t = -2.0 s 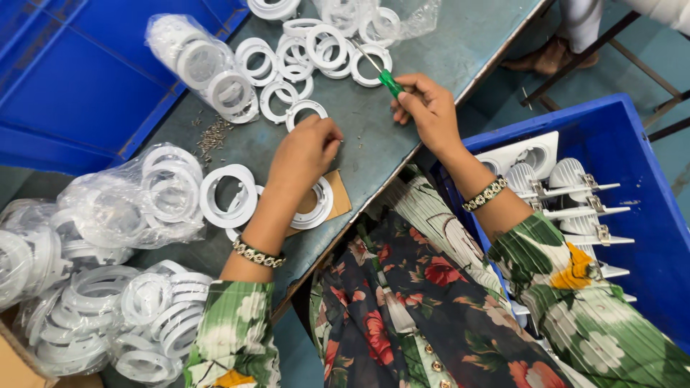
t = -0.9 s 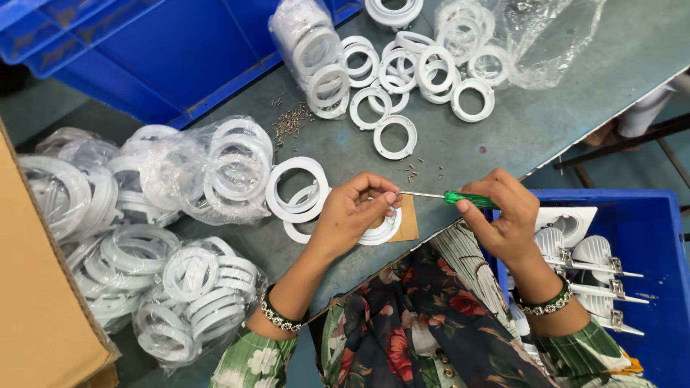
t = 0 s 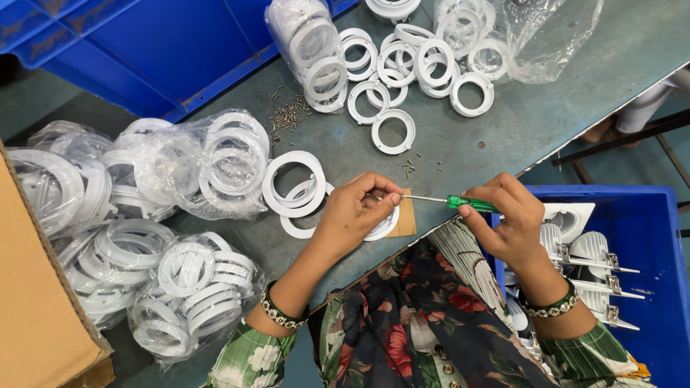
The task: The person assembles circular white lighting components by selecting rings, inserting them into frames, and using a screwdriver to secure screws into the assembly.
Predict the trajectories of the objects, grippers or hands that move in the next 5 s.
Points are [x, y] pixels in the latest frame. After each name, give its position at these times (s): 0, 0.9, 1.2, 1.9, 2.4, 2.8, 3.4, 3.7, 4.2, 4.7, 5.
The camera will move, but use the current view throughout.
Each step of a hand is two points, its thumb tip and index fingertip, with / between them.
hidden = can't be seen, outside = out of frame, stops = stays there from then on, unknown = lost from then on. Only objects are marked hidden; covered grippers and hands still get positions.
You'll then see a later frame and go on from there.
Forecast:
green-handled screwdriver: [453, 202] [445, 226] [442, 226] [441, 226] [440, 225] [436, 224] [435, 226] [436, 226] [436, 227] stops
white nested ring assembly: [372, 213] [365, 206] [365, 206] [367, 207] [367, 205] [360, 204] [355, 201] stops
small metal screw: [405, 196] [405, 218] [404, 218] [398, 218] [400, 217] hidden hidden hidden hidden hidden hidden
left hand: [396, 198]/[396, 193] [371, 224]/[376, 209] [369, 223]/[376, 211] [375, 220]/[377, 212] [374, 219]/[377, 210] [372, 220]/[372, 210] stops
right hand: [460, 205]/[468, 194] [453, 232]/[457, 224] [450, 232]/[454, 222] [448, 234]/[454, 223] [446, 231]/[452, 220] [443, 232]/[448, 219] [438, 231]/[444, 216] [440, 227]/[441, 214] [436, 231]/[441, 221] [432, 232]/[439, 218] [424, 234]/[437, 216]

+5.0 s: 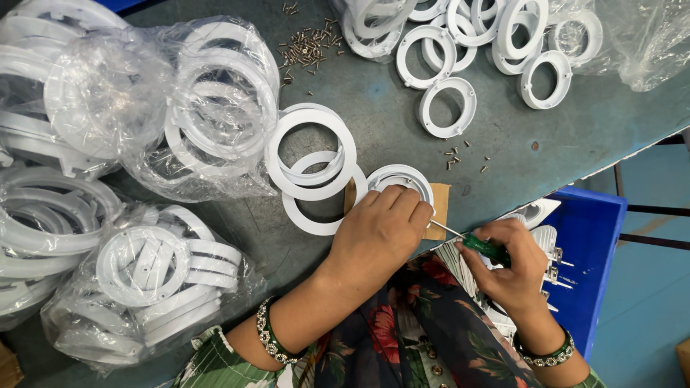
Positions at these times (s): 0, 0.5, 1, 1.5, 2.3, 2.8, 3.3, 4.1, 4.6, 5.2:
green-handled screwdriver: [469, 240] [471, 234] [467, 239] [466, 235] [465, 230] [463, 231] [514, 239] [470, 231] [472, 225] [479, 229]
white ring frame with deep collar: [310, 154] [310, 154] [310, 154] [310, 154] [310, 154] [310, 154] [310, 154] [341, 141] [359, 119] [359, 119]
white ring frame: [325, 193] [325, 193] [325, 193] [325, 193] [325, 193] [325, 193] [325, 193] [344, 152] [358, 148] [358, 148]
left hand: [415, 227]/[419, 215] [416, 226]/[419, 215] [414, 226]/[418, 214] [411, 224]/[416, 213] [411, 223]/[416, 213] [414, 220]/[418, 211] [404, 235]/[426, 188] [352, 197]/[378, 165] [420, 249]/[443, 215] [431, 263]/[436, 254]
right hand: [458, 243]/[481, 229] [469, 236]/[473, 223] [458, 243]/[477, 231] [456, 237]/[478, 225] [464, 232]/[472, 226] [475, 220]/[471, 209] [482, 238]/[494, 220] [440, 241]/[460, 211] [444, 244]/[466, 200] [455, 239]/[478, 203]

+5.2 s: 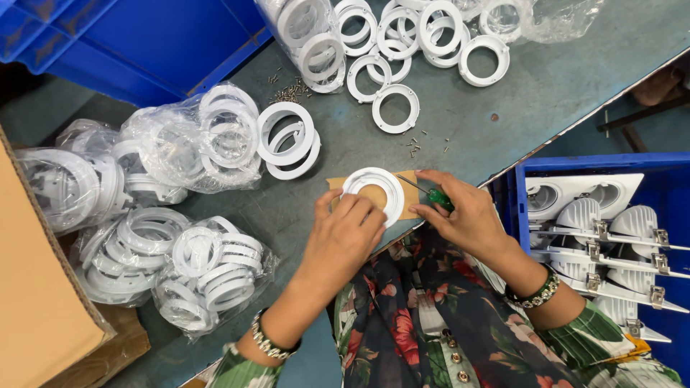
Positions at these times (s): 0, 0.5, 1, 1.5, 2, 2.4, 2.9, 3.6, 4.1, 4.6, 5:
green-handled screwdriver: [430, 194] [426, 191] [427, 192] [470, 187] [488, 188] [482, 192] [479, 192] [474, 193] [456, 207] [447, 208] [446, 208]
small metal screw: hidden hidden hidden hidden [433, 176] [428, 184] [428, 185] [428, 189] [414, 203] [404, 202] [406, 203]
left hand: [380, 228]/[380, 218] [341, 212]/[343, 183] [381, 231]/[380, 175] [399, 170]/[415, 155] [422, 179]/[424, 171] [419, 187]/[424, 180] [419, 189]/[425, 181] [423, 197]/[425, 169] [384, 223]/[375, 199] [388, 222]/[384, 197] [388, 221]/[385, 196]
right hand: [413, 208]/[418, 171] [410, 214]/[414, 173] [408, 230]/[415, 177] [477, 199]/[460, 175] [498, 197]/[498, 179] [495, 198]/[490, 182] [491, 199]/[486, 182] [485, 200]/[482, 185] [466, 215]/[462, 200] [458, 217]/[453, 201] [457, 217]/[450, 201]

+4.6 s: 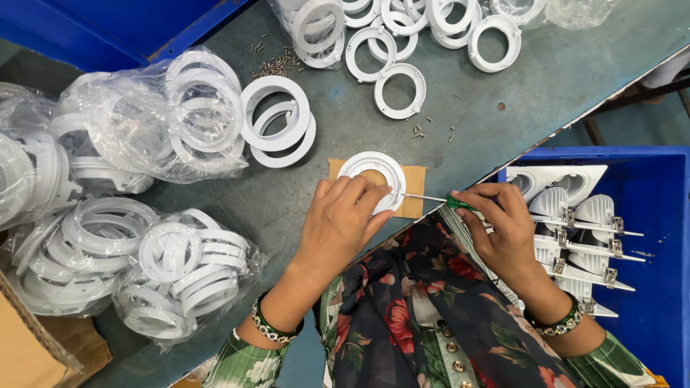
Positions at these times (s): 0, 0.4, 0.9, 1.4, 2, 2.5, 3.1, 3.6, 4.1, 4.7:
white nested ring assembly: [372, 184] [372, 184] [366, 184] [359, 182] stops
left hand: [391, 215]/[388, 189] [391, 215]/[390, 188] [387, 216]/[385, 191] [379, 216]/[377, 190] stops
right hand: [459, 210]/[457, 194] [458, 210]/[454, 194] [453, 211]/[460, 190] [441, 213]/[456, 194] [441, 210]/[453, 198] [447, 209]/[453, 195] [442, 214]/[457, 198] [435, 214]/[453, 200] stops

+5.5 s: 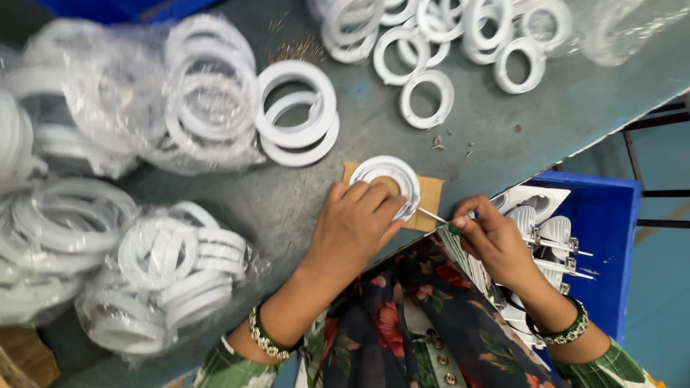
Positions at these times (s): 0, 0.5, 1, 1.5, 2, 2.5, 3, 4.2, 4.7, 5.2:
green-handled screwdriver: [451, 225] [481, 220] [474, 218] [465, 226] [449, 232] [449, 230] [460, 230] [440, 231] [460, 231] [444, 237]
white nested ring assembly: [384, 190] [390, 196] [399, 193] [404, 187] [402, 185] [401, 185] [390, 188] [397, 190] stops
left hand: [399, 228]/[403, 202] [398, 229]/[409, 205] [396, 222]/[399, 197] [409, 227]/[417, 201] [415, 219]/[418, 198] [416, 220]/[417, 200] [406, 218]/[408, 199] [416, 223]/[416, 202] stops
right hand: [456, 221]/[456, 222] [472, 222]/[480, 213] [467, 225]/[475, 212] [465, 238]/[469, 220] [450, 242]/[455, 224] [450, 242]/[456, 223] [453, 240]/[466, 223] [443, 232]/[439, 232] [455, 239]/[468, 226] [455, 233]/[450, 228]

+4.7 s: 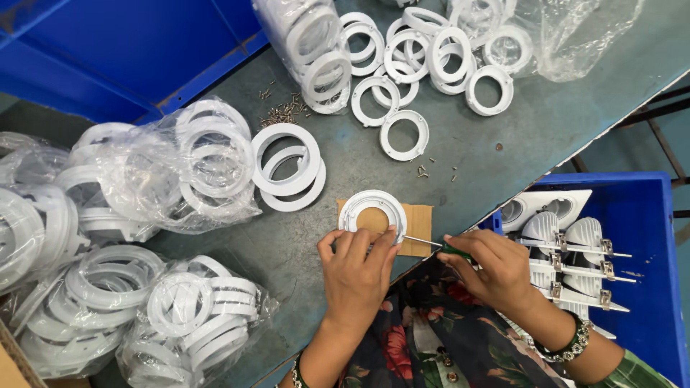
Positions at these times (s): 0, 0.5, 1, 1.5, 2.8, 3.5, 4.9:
green-handled screwdriver: [444, 247] [440, 254] [441, 248] [443, 249] [463, 244] [438, 256] [438, 253]
white nested ring assembly: [372, 221] [371, 221] [369, 222] [369, 224] [381, 236] [378, 226] [372, 226]
left hand: [397, 249]/[392, 227] [397, 248]/[391, 228] [395, 250]/[390, 229] [394, 250]/[390, 229] [351, 260]/[369, 243] [393, 256]/[393, 234] [396, 255]/[387, 235]
right hand: [442, 255]/[450, 240] [448, 249]/[445, 244] [440, 257]/[451, 246] [445, 257]/[450, 252] [460, 252]/[469, 243] [444, 270]/[447, 248] [439, 263]/[445, 248]

